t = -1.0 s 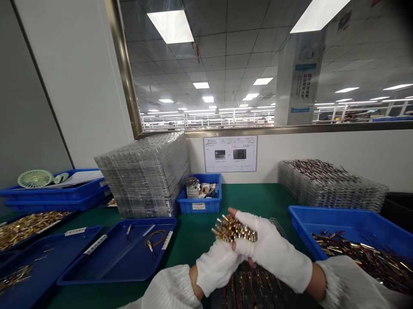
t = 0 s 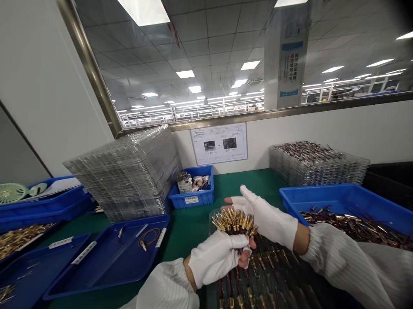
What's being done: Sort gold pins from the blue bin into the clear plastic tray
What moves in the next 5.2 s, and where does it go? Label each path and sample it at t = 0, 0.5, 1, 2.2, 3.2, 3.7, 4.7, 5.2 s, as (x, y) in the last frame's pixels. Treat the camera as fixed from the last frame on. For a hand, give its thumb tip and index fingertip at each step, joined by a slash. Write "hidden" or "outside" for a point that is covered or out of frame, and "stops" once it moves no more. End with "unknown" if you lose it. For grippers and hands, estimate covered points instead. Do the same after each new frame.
bunch of gold pins with wires: (234, 223) (235, 226) (238, 228) (223, 209) (222, 209) (241, 222) (223, 208) (225, 209)
gold pin with wires: hidden hidden hidden hidden (237, 205) (270, 224) hidden hidden
left hand: (249, 240)/(250, 235) (251, 243)/(254, 239) (255, 248)/(260, 252) (235, 213)/(238, 225) (236, 213)/(235, 219) (262, 242)/(251, 252) (241, 219)/(240, 227) (244, 222)/(243, 231)
right hand: (244, 188)/(227, 201) (231, 218)/(225, 206) (233, 218)/(225, 211) (240, 193)/(228, 194) (235, 209)/(237, 205) (269, 236)/(266, 229) (282, 290)/(284, 287) (295, 276)/(284, 276)

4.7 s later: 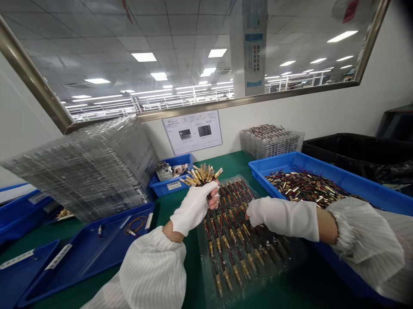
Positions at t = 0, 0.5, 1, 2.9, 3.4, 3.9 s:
bunch of gold pins with wires: (203, 178) (204, 178) (205, 178) (218, 189) (213, 184) (216, 185)
left hand: (217, 183)/(217, 189) (220, 184)/(220, 191) (221, 185)/(222, 192) (238, 196)/(231, 203) (233, 192)/(230, 199) (231, 192)/(231, 200)
right hand: (251, 228)/(252, 224) (257, 214)/(251, 216) unknown

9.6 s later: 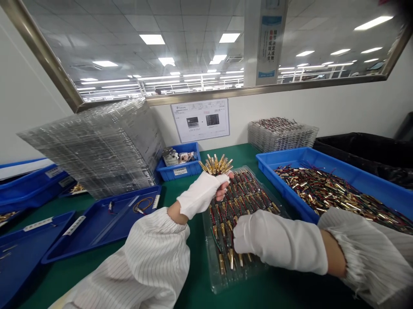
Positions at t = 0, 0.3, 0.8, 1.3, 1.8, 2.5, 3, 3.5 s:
bunch of gold pins with wires: (216, 167) (216, 166) (222, 169) (228, 176) (229, 179) (232, 181) (237, 183) (218, 170)
left hand: (232, 177)/(236, 177) (232, 176)/(235, 177) (236, 179)/(236, 187) (240, 183)/(239, 189) (245, 183)/(241, 193) (239, 188)/(241, 187) (239, 191)/(238, 192) (232, 175)/(231, 179)

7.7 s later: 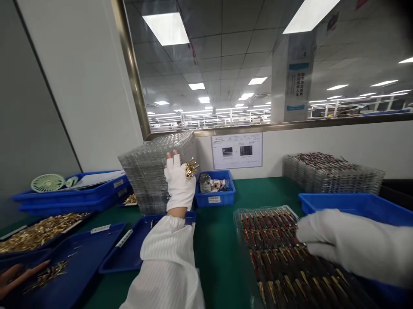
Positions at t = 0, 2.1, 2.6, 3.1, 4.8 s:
bunch of gold pins with wires: (190, 168) hidden hidden (244, 209) (262, 213)
clear plastic tray: (158, 146) hidden hidden (285, 268) (289, 233)

